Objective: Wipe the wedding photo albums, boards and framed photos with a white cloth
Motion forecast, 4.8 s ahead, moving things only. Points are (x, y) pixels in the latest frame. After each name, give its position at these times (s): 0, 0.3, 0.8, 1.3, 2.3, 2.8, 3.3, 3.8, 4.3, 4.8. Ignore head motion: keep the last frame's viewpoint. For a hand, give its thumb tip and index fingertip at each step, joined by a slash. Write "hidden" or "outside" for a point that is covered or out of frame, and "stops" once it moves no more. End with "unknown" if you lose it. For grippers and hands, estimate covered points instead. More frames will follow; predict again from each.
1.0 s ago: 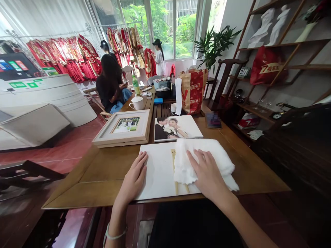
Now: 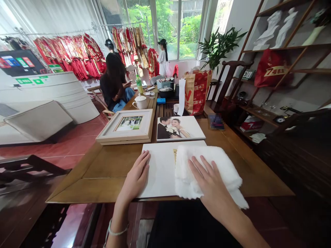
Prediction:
white cloth: (208, 172) (200, 164) (196, 169) (180, 154) (173, 168) (167, 164) (173, 167) (171, 159) (172, 157) (177, 181)
right hand: (212, 190)/(188, 162) (201, 180)/(184, 155) (198, 184)/(178, 159) (176, 166)/(168, 148) (165, 180)/(156, 161) (153, 174)/(153, 155) (173, 184)/(156, 165) (165, 172)/(154, 156) (168, 170)/(157, 155) (168, 193)/(155, 173)

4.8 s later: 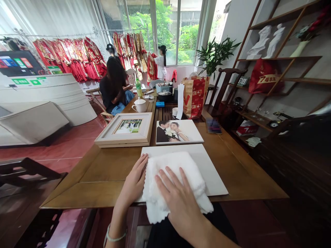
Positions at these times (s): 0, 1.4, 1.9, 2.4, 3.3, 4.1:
white cloth: (176, 185) (187, 159) (202, 162) (208, 167) (219, 176) (240, 175)
left hand: (145, 168)/(150, 156) (147, 168)/(149, 157) (147, 168)/(150, 157) (147, 168)/(149, 157) (147, 168)/(150, 157) (149, 170)/(142, 161)
right hand: (168, 197)/(155, 176) (189, 173)/(170, 154) (207, 177)/(185, 157) (211, 183)/(189, 159) (225, 191)/(201, 172) (249, 193)/(233, 164)

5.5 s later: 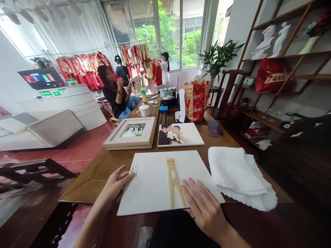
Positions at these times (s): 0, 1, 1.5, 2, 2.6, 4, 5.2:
dark wedding photo board with white back and stand: (170, 180) (158, 163) (259, 139) (258, 161) (243, 164) hidden (183, 139)
white wedding portrait board: (180, 134) (180, 134) (178, 134) (178, 134) (179, 134) (153, 107) (176, 122)
left hand: (139, 174)/(131, 165) (122, 141)/(126, 139) (169, 134)/(165, 132) unknown
right hand: (184, 209)/(182, 187) (191, 185)/(179, 169) (265, 162)/(275, 156) (268, 176)/(272, 169) (263, 177)/(264, 170) unknown

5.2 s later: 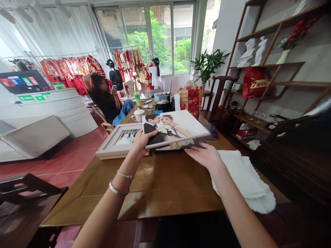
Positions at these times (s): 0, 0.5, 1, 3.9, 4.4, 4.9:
white cloth: (244, 179) (244, 179) (244, 179) (232, 176) (237, 179) (244, 184)
white wedding portrait board: (174, 127) (183, 132) (180, 135) (181, 132) stops
framed photo of couple on green lawn: (127, 137) (127, 137) (127, 137) (127, 171) (164, 193) (176, 195)
left hand: (160, 131)/(154, 129) (168, 130)/(168, 130) (165, 135)/(162, 133) (92, 182)/(94, 190) (131, 199)/(129, 205) (146, 205)/(142, 212)
right hand: (198, 139)/(192, 140) (202, 130)/(201, 130) (197, 134)/(197, 133) (250, 213)/(237, 175) unknown

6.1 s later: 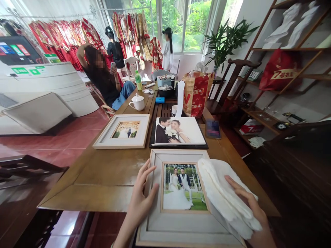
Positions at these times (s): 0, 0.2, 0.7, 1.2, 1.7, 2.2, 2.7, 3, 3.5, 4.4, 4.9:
white cloth: (228, 194) (226, 194) (219, 176) (209, 175) (199, 169) (215, 216) (198, 163) (210, 218) (197, 166) (203, 169) (215, 179)
left hand: (156, 182)/(156, 169) (155, 180)/(162, 170) (158, 183)/(163, 169) (155, 179)/(162, 166) (155, 181)/(163, 168) (155, 180)/(163, 167) (155, 181)/(162, 168) (155, 181)/(163, 169) (155, 182)/(163, 169) (155, 181)/(163, 169) (156, 182)/(164, 171)
right hand: (232, 206)/(230, 190) (228, 206)/(224, 183) (221, 190)/(220, 168) (213, 197)/(190, 172) (204, 179)/(190, 161) (222, 236)/(200, 218) (203, 178)/(186, 160) (218, 242)/(194, 213) (194, 182)/(181, 163) (208, 182)/(190, 161) (218, 196)/(204, 175)

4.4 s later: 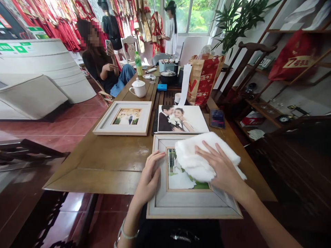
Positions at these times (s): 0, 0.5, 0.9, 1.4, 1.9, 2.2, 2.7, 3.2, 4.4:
white cloth: (207, 157) (219, 167) (203, 179) (194, 153) (185, 159) (193, 198) (189, 186) (194, 156) (228, 181)
left hand: (158, 168)/(167, 156) (159, 168)/(168, 159) (161, 167)/(166, 155) (159, 169)/(165, 157) (157, 165)/(159, 167) (160, 165)/(163, 160) (157, 164)/(160, 148) (161, 166)/(163, 148) (160, 164)/(164, 149)
right hand: (211, 169)/(194, 149) (220, 182)/(207, 163) (207, 194)/(190, 176) (195, 164)/(183, 149) (189, 179)/(164, 163) (211, 215)/(175, 200) (201, 215)/(166, 194) (202, 175)/(179, 155) (222, 197)/(205, 180)

